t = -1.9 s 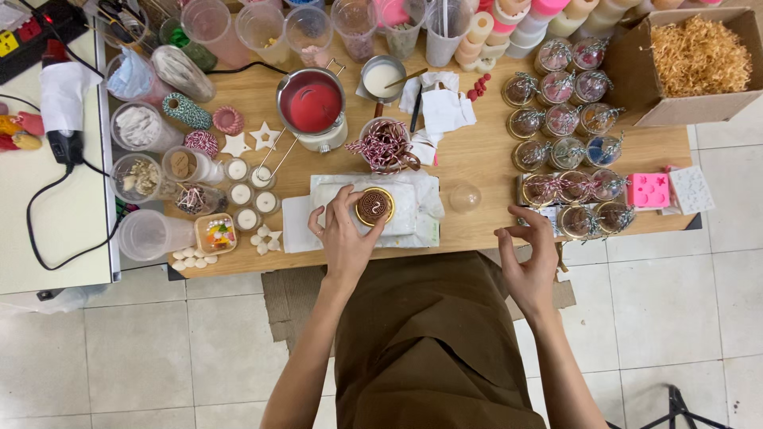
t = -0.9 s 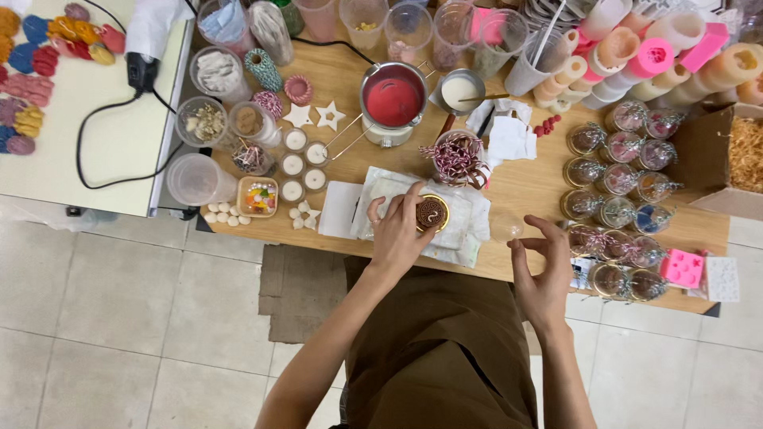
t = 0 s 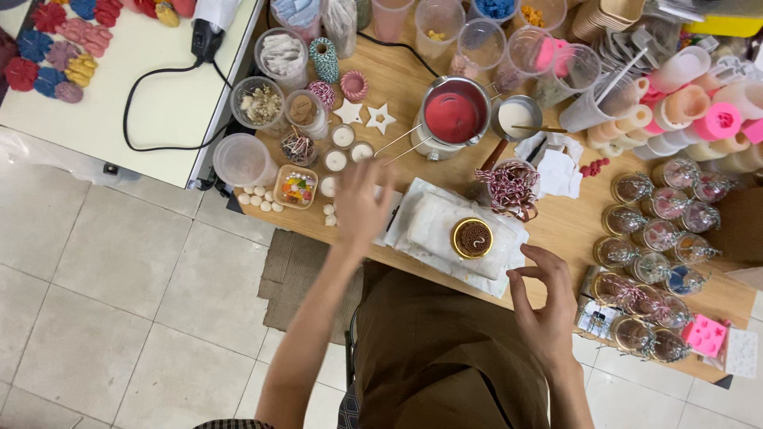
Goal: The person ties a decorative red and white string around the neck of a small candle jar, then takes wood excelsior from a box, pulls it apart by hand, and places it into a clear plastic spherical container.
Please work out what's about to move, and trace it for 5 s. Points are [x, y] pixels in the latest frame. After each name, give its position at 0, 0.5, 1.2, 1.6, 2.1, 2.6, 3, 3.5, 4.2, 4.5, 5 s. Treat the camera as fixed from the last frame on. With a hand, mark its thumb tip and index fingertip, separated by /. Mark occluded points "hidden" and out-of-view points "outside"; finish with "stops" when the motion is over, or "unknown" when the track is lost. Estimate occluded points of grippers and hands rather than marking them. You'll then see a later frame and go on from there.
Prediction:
clear plastic dome lid: [557, 277] [557, 277] [557, 277] [557, 277] [557, 277] [557, 277] [557, 277] [557, 277] [557, 273] [483, 262] [479, 252]
small brown paper label: hidden hidden [362, 111] [491, 271] [498, 293] [500, 273] [494, 266] hidden hidden hidden hidden
left hand: [393, 173]/[387, 160] [306, 113]/[292, 102] [353, 123]/[357, 114] [483, 268]/[488, 250] [491, 305]/[483, 262] [480, 289]/[476, 245] [475, 290]/[491, 269] [465, 280]/[491, 263] [449, 280]/[444, 242] [447, 280]/[436, 241] [447, 280]/[445, 243]
right hand: [512, 274]/[524, 254] [517, 267]/[528, 249] [541, 268]/[534, 256] [518, 282]/[509, 266] [512, 300]/[511, 291] [506, 275]/[509, 273] [503, 273]/[504, 268] [555, 273]/[563, 260] [541, 275]/[572, 257] [482, 286]/[505, 254] [474, 273]/[493, 241]

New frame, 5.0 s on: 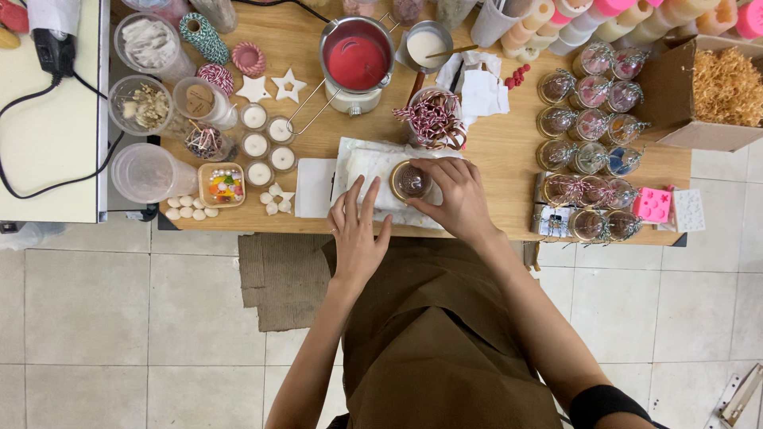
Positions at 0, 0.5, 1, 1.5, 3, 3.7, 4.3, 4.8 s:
length of red and white string: hidden hidden hidden hidden [464, 108] [536, 111] [583, 105] [539, 130]
left hand: [390, 218]/[373, 180] [392, 217]/[371, 178] [398, 174]/[379, 140] [421, 125]/[425, 102] [453, 117]/[453, 95] [514, 137]/[512, 128] [411, 77]/[415, 98] [301, 103]/[310, 117]
right hand: [411, 201]/[417, 163] [434, 164]/[447, 133] [445, 98]/[449, 91] [465, 99]/[470, 75] [478, 108]/[482, 108] [590, 52]/[582, 53] outside outside

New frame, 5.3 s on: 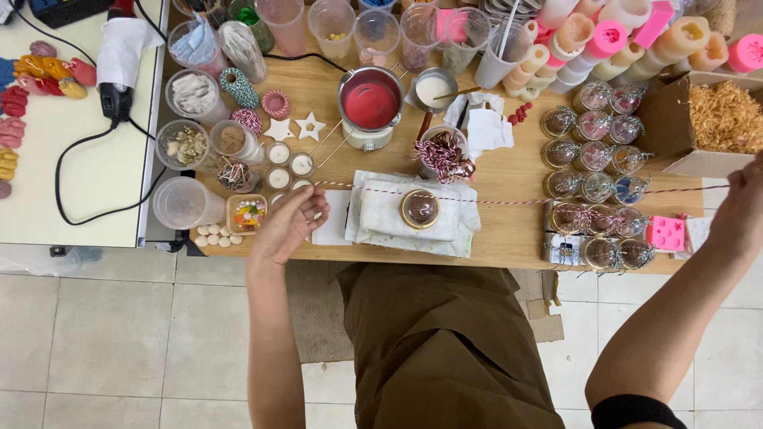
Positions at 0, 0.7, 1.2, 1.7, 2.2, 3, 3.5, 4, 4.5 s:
length of red and white string: [519, 201] [462, 204] [479, 219] [512, 235] [442, 280] [429, 206] [429, 204] [426, 207] [424, 216]
left hand: [307, 189]/[319, 190] [440, 204]/[462, 206] [433, 230]/[444, 241] [372, 277]/[373, 287] [430, 261]/[438, 256] [404, 224]/[403, 217] [409, 227]/[398, 203] [419, 197]/[406, 170] [428, 211]/[432, 183]
right hand: [748, 137]/[731, 145] [482, 183]/[476, 178] [504, 190]/[515, 201] [659, 188]/[660, 184] [449, 261]/[437, 252] [455, 200]/[453, 195] [441, 218]/[442, 176] [430, 230]/[427, 174] [436, 235]/[431, 179]

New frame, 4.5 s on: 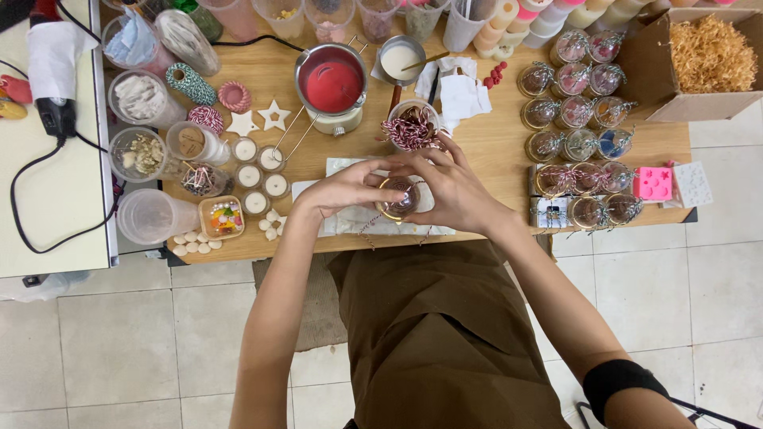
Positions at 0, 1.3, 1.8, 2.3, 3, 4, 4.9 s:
brown candle on gold base: [397, 197] [386, 197] [361, 182] [372, 197] [374, 209] [385, 224] [397, 221]
clear plastic dome lid: [399, 197] [386, 196] [361, 181] [372, 196] [374, 208] [385, 223] [399, 221]
length of red and white string: [393, 203] [392, 213] [377, 212] [380, 218] [379, 226] [388, 226] [406, 222]
left hand: [397, 197]/[402, 164] [388, 203]/[374, 177] [363, 189]/[348, 168] [371, 202]/[359, 178] [376, 216]/[364, 189] [392, 232]/[378, 207] [395, 252]/[399, 250]
right hand: [407, 222]/[395, 164] [401, 230]/[400, 219] [400, 238]/[398, 233] [393, 234]/[387, 222] [400, 223]/[401, 229] [401, 223]/[410, 218] [412, 217]/[421, 214]

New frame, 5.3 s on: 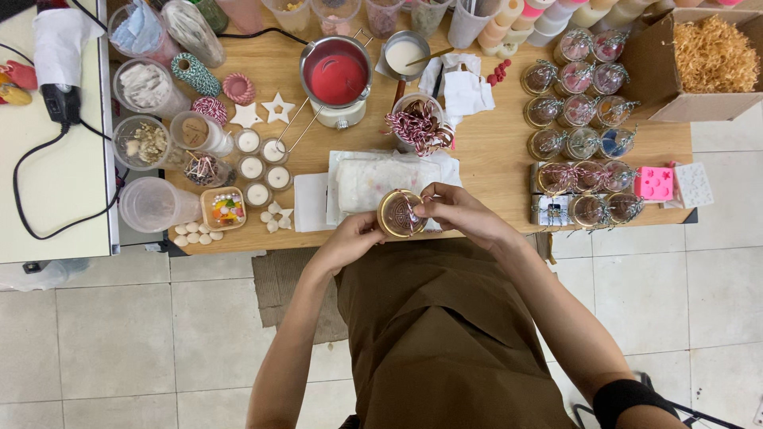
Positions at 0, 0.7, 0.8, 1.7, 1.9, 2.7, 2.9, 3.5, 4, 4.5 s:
brown candle on gold base: [402, 213] [399, 200] [397, 198] [391, 185] stops
clear plastic dome lid: [404, 213] [400, 200] [399, 198] [392, 184] stops
length of red and white string: [410, 216] [405, 201] [403, 200] [392, 184] [390, 183] [393, 186] [392, 184] [395, 184] [395, 183] [414, 185]
left hand: [386, 232]/[393, 226] [381, 184]/[381, 198] [381, 183]/[379, 195] [365, 180]/[366, 182] [350, 185]/[357, 191] [341, 185]/[343, 190] [382, 201]/[342, 164] [404, 209]/[385, 165] [358, 202]/[336, 187] [365, 172]/[364, 175]
right hand: [417, 210]/[424, 208] [413, 201]/[420, 194] [412, 199]/[419, 192] [422, 178]/[426, 170] [413, 202]/[414, 157] [403, 209]/[396, 163] [423, 191]/[416, 160] [419, 177]/[426, 174] [448, 174]/[447, 160] [462, 159]/[460, 146]

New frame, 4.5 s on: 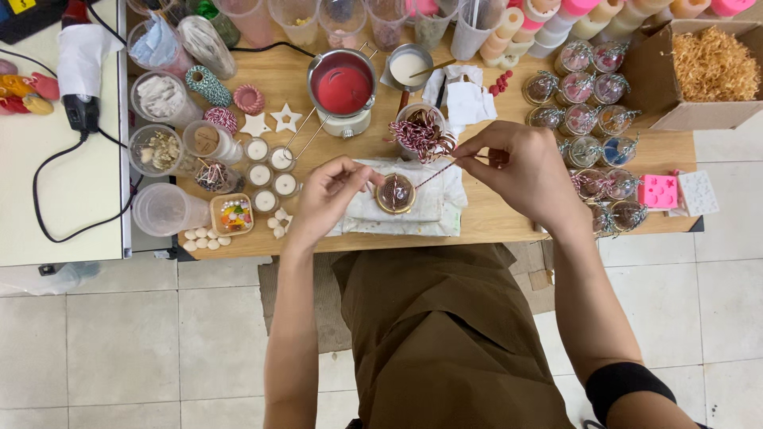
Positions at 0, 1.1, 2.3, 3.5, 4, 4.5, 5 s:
length of red and white string: [416, 187] [404, 166] [395, 150] [448, 172] [434, 164] [423, 173] [421, 172]
left hand: [369, 176]/[368, 179] [400, 156]/[406, 143] [383, 130]/[387, 118] [440, 174]/[444, 162] [435, 168]/[438, 158] [415, 175]/[408, 170] [412, 183]/[413, 171]
right hand: [461, 161]/[459, 150] [397, 216]/[401, 167] [403, 210]/[401, 174] [449, 189]/[435, 146] [437, 137]/[429, 137] [445, 151]/[432, 147] [426, 161]/[419, 159]

